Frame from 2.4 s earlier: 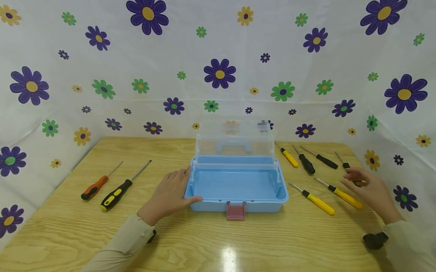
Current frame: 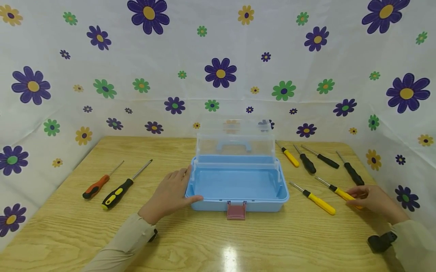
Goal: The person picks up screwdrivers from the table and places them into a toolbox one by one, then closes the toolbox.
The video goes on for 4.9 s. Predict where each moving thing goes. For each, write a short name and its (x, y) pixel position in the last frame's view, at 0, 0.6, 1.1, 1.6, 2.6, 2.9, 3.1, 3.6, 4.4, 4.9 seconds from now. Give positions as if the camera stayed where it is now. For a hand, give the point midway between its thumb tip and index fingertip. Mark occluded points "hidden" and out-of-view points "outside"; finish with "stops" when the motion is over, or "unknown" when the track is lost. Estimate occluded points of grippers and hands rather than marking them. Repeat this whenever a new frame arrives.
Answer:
yellow-handled screwdriver with black collar: (343, 193) (343, 193) (342, 191) (342, 187) (341, 170) (336, 163) (332, 159) (317, 145) (277, 136) (261, 138)
right hand: (330, 194) (332, 194) (331, 192) (333, 188) (331, 172) (328, 165) (324, 160) (309, 148) (274, 138) (259, 139)

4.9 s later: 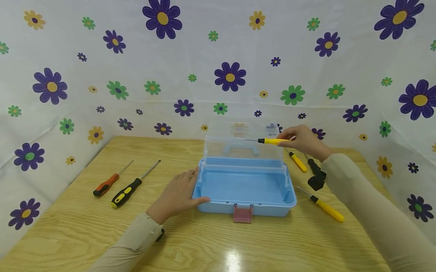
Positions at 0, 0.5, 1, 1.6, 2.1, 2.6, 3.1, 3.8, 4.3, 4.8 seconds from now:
yellow-handled screwdriver with black collar: (270, 141) (258, 146) (255, 148) (252, 155) (253, 155) (253, 155) (253, 153) stops
right hand: (267, 142) (256, 146) (253, 148) (251, 154) stops

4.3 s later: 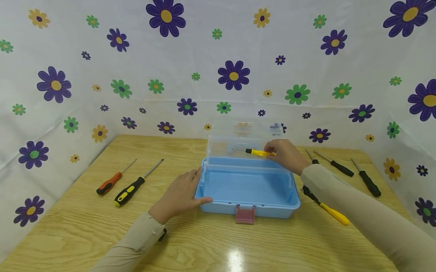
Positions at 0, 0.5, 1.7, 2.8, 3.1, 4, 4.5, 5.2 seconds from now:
right hand: (255, 154) (255, 153) (268, 150) (252, 156) (258, 152) (291, 159) (302, 169) (310, 183)

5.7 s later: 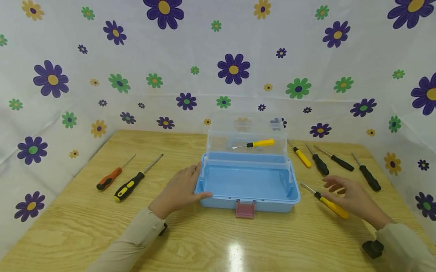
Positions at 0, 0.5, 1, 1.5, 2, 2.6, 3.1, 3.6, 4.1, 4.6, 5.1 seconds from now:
yellow-handled screwdriver with black collar: (327, 202) (327, 202) (327, 202) (327, 202) (327, 202) (328, 200) (328, 194) (336, 182) (336, 168) (319, 157) (295, 153)
right hand: (308, 183) (308, 188) (310, 195) (314, 200) (318, 205) (320, 204) (321, 197) (328, 186) (330, 172) (314, 161) (291, 156)

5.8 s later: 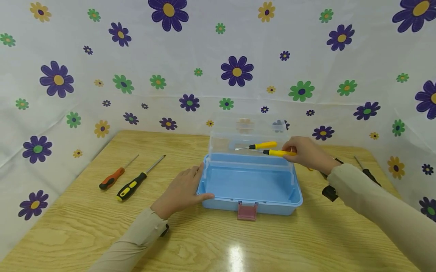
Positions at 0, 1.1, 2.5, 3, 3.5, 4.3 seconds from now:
yellow-handled screwdriver with black collar: (275, 153) (263, 151) (261, 147) stops
right hand: (273, 154) (260, 151) (258, 151) (256, 153) (265, 148) (294, 138)

